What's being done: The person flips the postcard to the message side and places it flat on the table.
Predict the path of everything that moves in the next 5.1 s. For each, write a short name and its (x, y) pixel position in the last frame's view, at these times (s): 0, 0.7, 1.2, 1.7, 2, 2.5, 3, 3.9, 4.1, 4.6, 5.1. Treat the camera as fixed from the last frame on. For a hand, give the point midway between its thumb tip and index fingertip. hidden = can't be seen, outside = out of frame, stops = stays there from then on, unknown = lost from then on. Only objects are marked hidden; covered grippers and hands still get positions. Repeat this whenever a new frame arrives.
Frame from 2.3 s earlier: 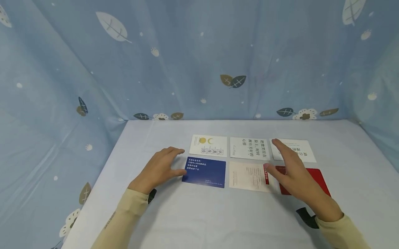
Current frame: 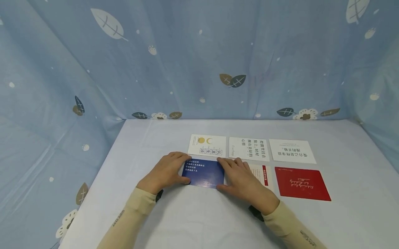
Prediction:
navy blue postcard with white back: (203, 173) (202, 173) (203, 174) (203, 174) (204, 174) (204, 169) (203, 167) stops
left hand: (189, 171) (186, 164) (183, 172) (183, 172) (183, 172) (182, 171) (182, 168) (181, 162) (181, 162) (184, 163) (185, 166)
right hand: (216, 174) (217, 170) (220, 166) (222, 174) (223, 177) (223, 176) (225, 173) (226, 169) (226, 168) (225, 169) (224, 170)

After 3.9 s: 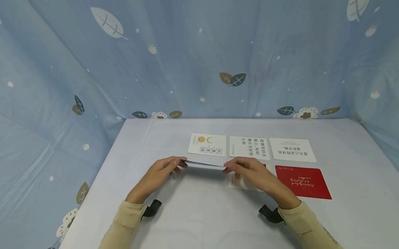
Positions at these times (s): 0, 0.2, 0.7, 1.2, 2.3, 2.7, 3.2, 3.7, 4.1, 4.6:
left hand: (181, 161) (181, 161) (184, 162) (185, 165) (186, 165) (187, 169) (188, 170) stops
right hand: (226, 168) (226, 167) (225, 168) (224, 169) (223, 167) (221, 172) (221, 173) stops

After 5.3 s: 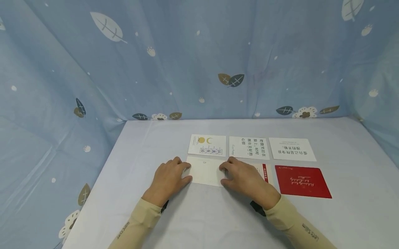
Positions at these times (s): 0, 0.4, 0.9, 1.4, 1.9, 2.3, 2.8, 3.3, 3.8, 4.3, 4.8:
left hand: (188, 174) (186, 168) (188, 151) (191, 145) (193, 142) stops
right hand: (221, 178) (223, 168) (225, 154) (226, 146) (223, 142) (220, 141) (219, 142) (218, 142) (218, 143) (218, 143) (224, 136)

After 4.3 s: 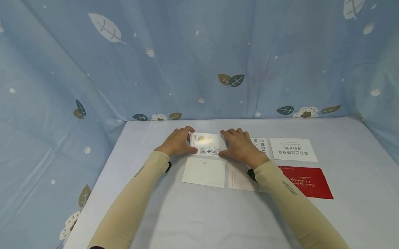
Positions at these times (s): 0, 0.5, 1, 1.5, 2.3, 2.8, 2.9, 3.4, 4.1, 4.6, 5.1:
right hand: (218, 144) (224, 136) (225, 142) (226, 145) (225, 145) (226, 142) (227, 140) (232, 137) (228, 141) (227, 145) (225, 148)

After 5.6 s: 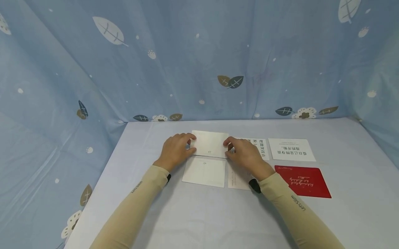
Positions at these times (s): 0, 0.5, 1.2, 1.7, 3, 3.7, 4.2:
left hand: (193, 145) (193, 146) (193, 150) (194, 151) (206, 153) (223, 166) (231, 171)
right hand: (225, 151) (223, 151) (223, 154) (223, 152) (252, 148) (265, 168) (267, 176)

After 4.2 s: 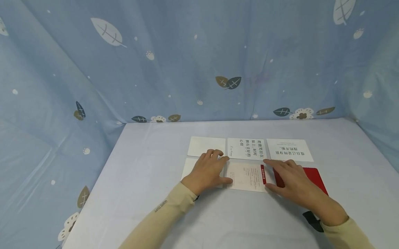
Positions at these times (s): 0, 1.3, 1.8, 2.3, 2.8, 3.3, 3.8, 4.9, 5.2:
pale pink postcard with red stripe: (249, 177) (249, 169) (249, 166) (248, 165) (249, 165) (248, 166) (248, 169) (249, 171) (250, 174)

